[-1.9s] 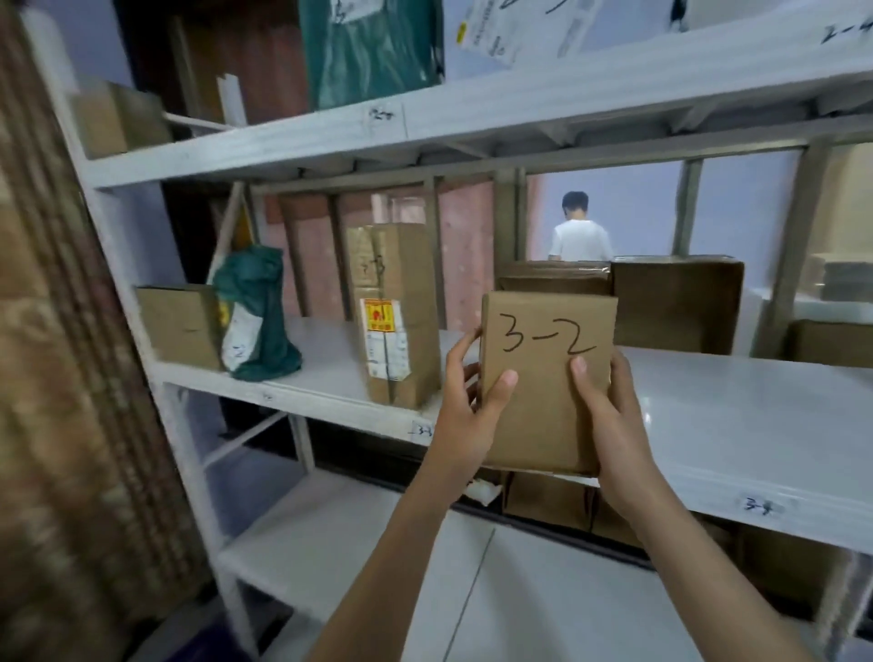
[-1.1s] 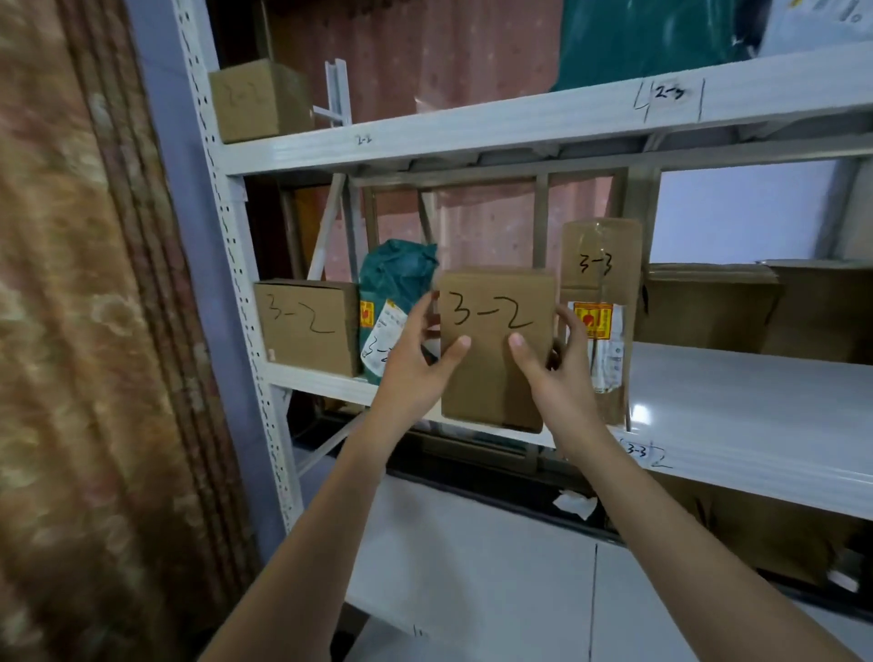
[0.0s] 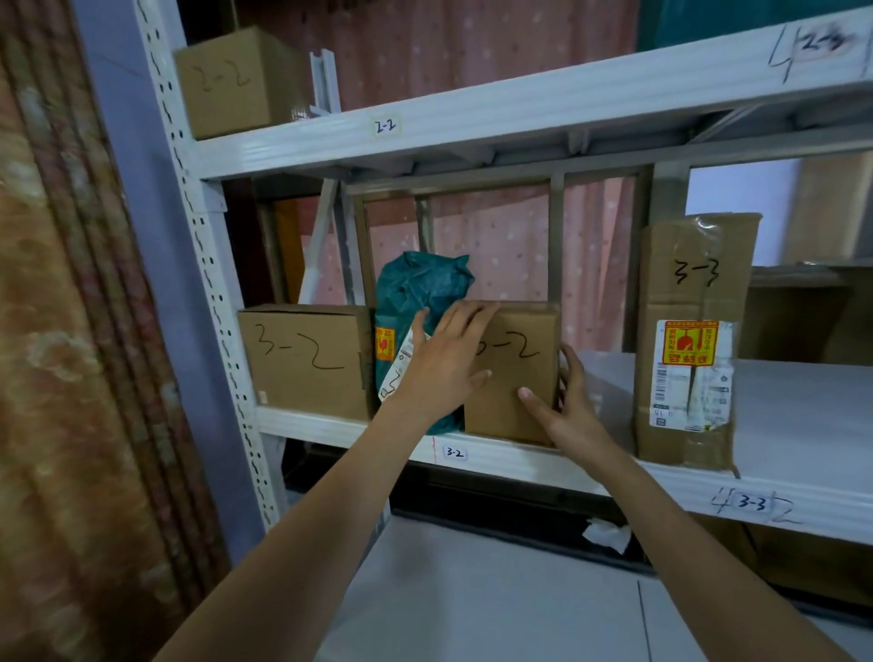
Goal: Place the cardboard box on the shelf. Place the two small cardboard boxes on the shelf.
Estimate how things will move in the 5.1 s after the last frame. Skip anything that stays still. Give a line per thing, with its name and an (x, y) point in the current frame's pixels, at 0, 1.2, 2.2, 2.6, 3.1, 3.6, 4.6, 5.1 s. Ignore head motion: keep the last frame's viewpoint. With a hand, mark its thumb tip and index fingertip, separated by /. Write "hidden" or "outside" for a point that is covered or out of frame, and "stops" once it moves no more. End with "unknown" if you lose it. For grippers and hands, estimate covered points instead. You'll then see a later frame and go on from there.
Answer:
left hand: (488, 374)/(491, 302) (303, 649)/(288, 595) outside outside outside outside outside outside
right hand: (517, 389)/(557, 337) outside/(375, 608) outside outside outside outside outside outside

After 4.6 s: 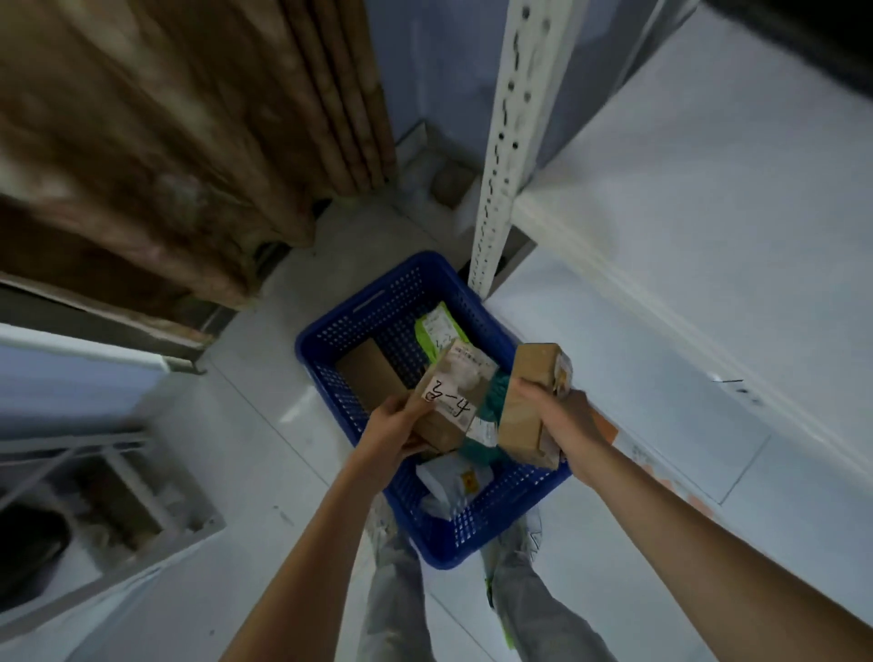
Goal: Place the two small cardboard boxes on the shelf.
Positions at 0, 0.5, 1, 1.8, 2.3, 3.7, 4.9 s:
small cardboard box marked 3-4: (453, 393) (473, 395) outside hidden hidden hidden hidden
small cardboard box marked 4-4: (535, 404) (616, 426) hidden hidden hidden hidden hidden
left hand: (434, 400)/(423, 396) (499, 487)/(460, 406) outside/(416, 534) unknown
right hand: (513, 381)/(531, 390) (657, 370)/(663, 370) unknown

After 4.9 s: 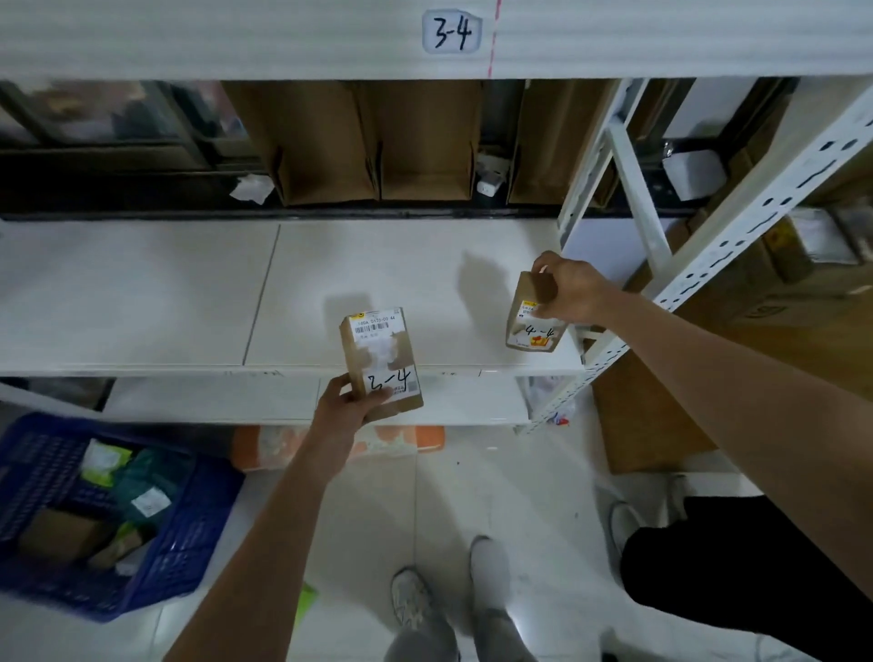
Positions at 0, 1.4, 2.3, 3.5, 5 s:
small cardboard box marked 3-4: (382, 362) (451, 353) (412, 130) outside outside
small cardboard box marked 4-4: (537, 313) (577, 342) stops
left hand: (393, 394)/(373, 376) (463, 390)/(437, 370) (415, 261)/(368, 123) outside outside
right hand: (535, 318)/(534, 278) (535, 318)/(540, 265) (416, 269)/(411, 106) outside outside

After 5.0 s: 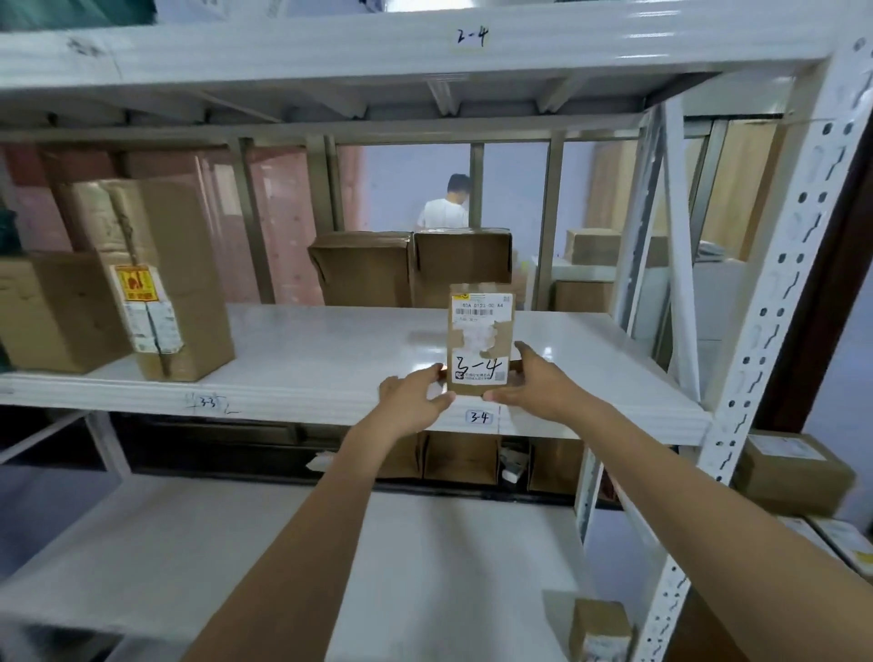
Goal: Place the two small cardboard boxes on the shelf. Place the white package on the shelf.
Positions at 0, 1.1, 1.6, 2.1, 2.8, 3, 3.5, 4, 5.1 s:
left hand: (452, 387)/(449, 370) outside outside outside outside outside outside outside outside
right hand: (479, 397)/(510, 346) outside outside outside outside outside outside outside outside

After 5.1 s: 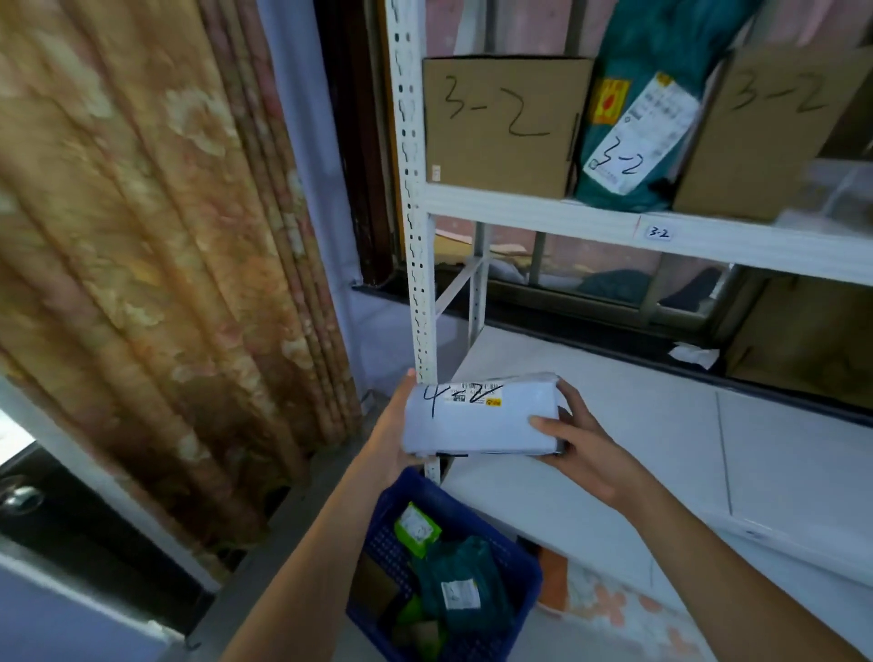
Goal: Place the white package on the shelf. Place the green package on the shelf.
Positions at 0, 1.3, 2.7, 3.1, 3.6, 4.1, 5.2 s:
white package marked 4-2: (483, 415) (529, 442) (498, 364) (482, 382) (467, 385) stops
green package marked 3-4: (461, 584) (461, 584) (461, 584) (461, 584) (461, 584) (460, 575) (472, 536)
left hand: (417, 367)/(438, 395) (472, 379)/(484, 391) (468, 382)/(478, 353) (454, 387)/(467, 365) (455, 421)/(466, 394) (434, 567)/(431, 564) (437, 486)/(441, 506)
right hand: (532, 421)/(541, 379) (621, 399)/(597, 414) (511, 396)/(530, 370) (495, 412)/(513, 391) (495, 428)/(527, 402) (472, 584)/(486, 584) (465, 511)/(475, 510)

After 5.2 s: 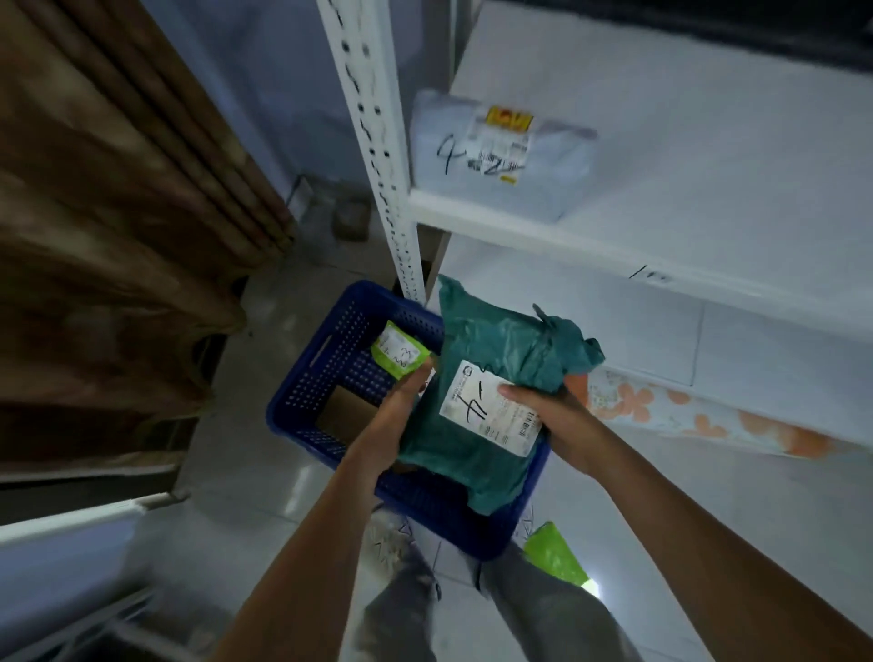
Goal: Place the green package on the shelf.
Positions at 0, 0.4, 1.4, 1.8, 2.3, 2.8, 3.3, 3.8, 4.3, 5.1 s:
green package marked 3-4: (491, 393) (495, 376) (693, 299) (707, 130) outside outside hidden hidden hidden hidden
left hand: (436, 355)/(445, 374) (491, 347)/(447, 325) unknown
right hand: (492, 393)/(502, 375) (536, 391)/(533, 347) unknown

